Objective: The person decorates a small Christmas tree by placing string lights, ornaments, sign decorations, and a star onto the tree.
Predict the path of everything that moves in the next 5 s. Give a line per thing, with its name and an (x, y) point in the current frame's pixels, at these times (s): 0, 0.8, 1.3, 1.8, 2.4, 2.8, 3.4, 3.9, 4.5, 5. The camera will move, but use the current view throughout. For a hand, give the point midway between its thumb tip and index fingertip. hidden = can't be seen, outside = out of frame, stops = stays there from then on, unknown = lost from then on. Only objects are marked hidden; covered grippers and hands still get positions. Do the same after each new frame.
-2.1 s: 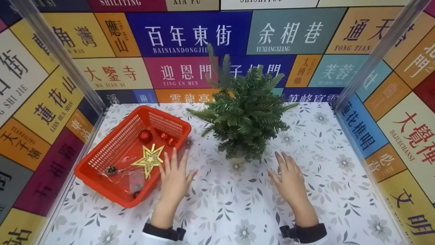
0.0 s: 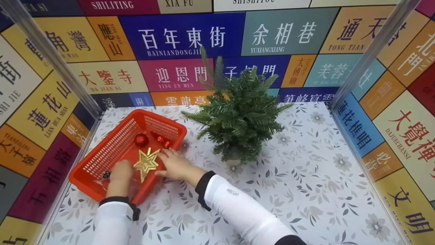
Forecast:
clear wire string lights with battery box: (122, 178) (167, 151) (172, 149) (174, 148) (178, 147) (176, 147) (177, 149) (178, 152) (207, 173) (225, 176)
left hand: (137, 167) (178, 147) (185, 150) (183, 146) (170, 158) (166, 159) (147, 145) (155, 137) (183, 155) (190, 161)
right hand: (161, 159) (161, 150) unknown

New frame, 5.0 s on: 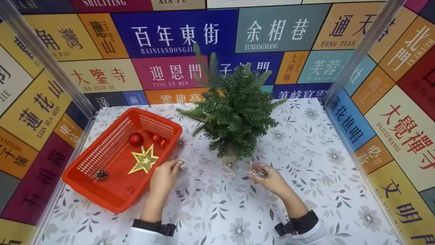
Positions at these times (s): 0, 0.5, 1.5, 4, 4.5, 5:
clear wire string lights with battery box: (221, 171) (224, 175) (229, 183) (240, 182) (239, 189) (243, 192)
left hand: (186, 158) (185, 162) (190, 172) unknown
right hand: (253, 169) (267, 173) (277, 174) (283, 143) (278, 153) (268, 168)

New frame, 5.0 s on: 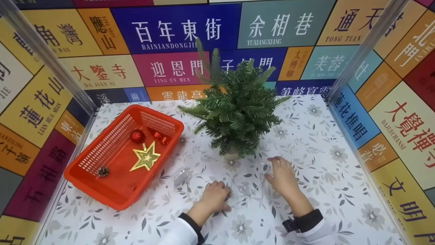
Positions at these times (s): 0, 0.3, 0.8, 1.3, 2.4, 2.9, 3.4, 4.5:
clear wire string lights with battery box: (245, 189) (243, 190) (240, 188) (240, 181) (237, 185) (238, 184) (242, 184) (248, 180)
left hand: (233, 200) (232, 202) (222, 182) (220, 173) (237, 178) (233, 174) (216, 187) (205, 176)
right hand: (271, 166) (259, 196) (258, 190) (267, 172) (242, 177) (244, 175) (263, 163) (286, 157)

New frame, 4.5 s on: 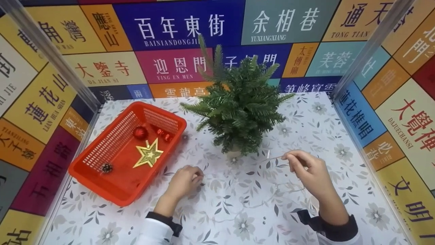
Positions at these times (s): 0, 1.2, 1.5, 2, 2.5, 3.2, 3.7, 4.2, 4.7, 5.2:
clear wire string lights with battery box: (250, 178) (248, 146) (249, 141) stops
left hand: (207, 173) (181, 94) (189, 89) (201, 92) (204, 101) (198, 108) (194, 109) (192, 112) (200, 113) (204, 115)
right hand: (289, 155) (273, 153) (275, 143) (269, 145) (267, 146) (273, 141) (273, 143) (271, 144) (268, 147) (267, 143)

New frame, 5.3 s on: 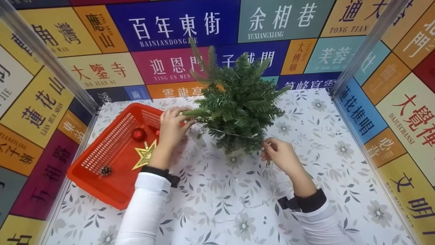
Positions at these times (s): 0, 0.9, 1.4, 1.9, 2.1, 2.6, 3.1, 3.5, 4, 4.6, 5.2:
clear wire string lights with battery box: (246, 138) (248, 139) (251, 142) (247, 152) (243, 153) (237, 153) (230, 155) (232, 160) (224, 148) (230, 119) (236, 90)
left hand: (200, 116) (256, 167) (262, 184) (229, 171) (221, 166) (204, 168) (190, 170) (198, 173) (172, 159) (184, 94) (199, 38)
right hand: (266, 142) (268, 142) (269, 141) (273, 138) (271, 140) (272, 143) (273, 147) (274, 143) (281, 136) (289, 126) (290, 124)

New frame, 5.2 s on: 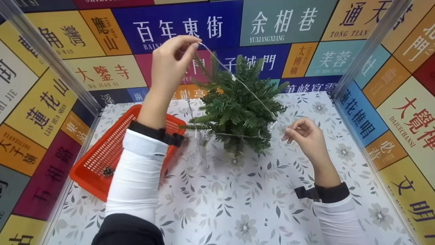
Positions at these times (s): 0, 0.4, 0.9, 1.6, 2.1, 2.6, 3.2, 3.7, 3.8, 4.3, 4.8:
clear wire string lights with battery box: (238, 92) (241, 81) (245, 73) (245, 76) (243, 76) (244, 71) (245, 66) (246, 66) (246, 65) (245, 57) (241, 56)
left hand: (203, 41) (206, 30) (205, 33) (196, 56) (189, 52) (199, 29) (202, 20) (200, 24) (200, 23) (189, 15) (187, 23)
right hand: (291, 126) (291, 116) (291, 104) (300, 100) (298, 101) (297, 98) (300, 86) (299, 85) (300, 84) (295, 84) (291, 79)

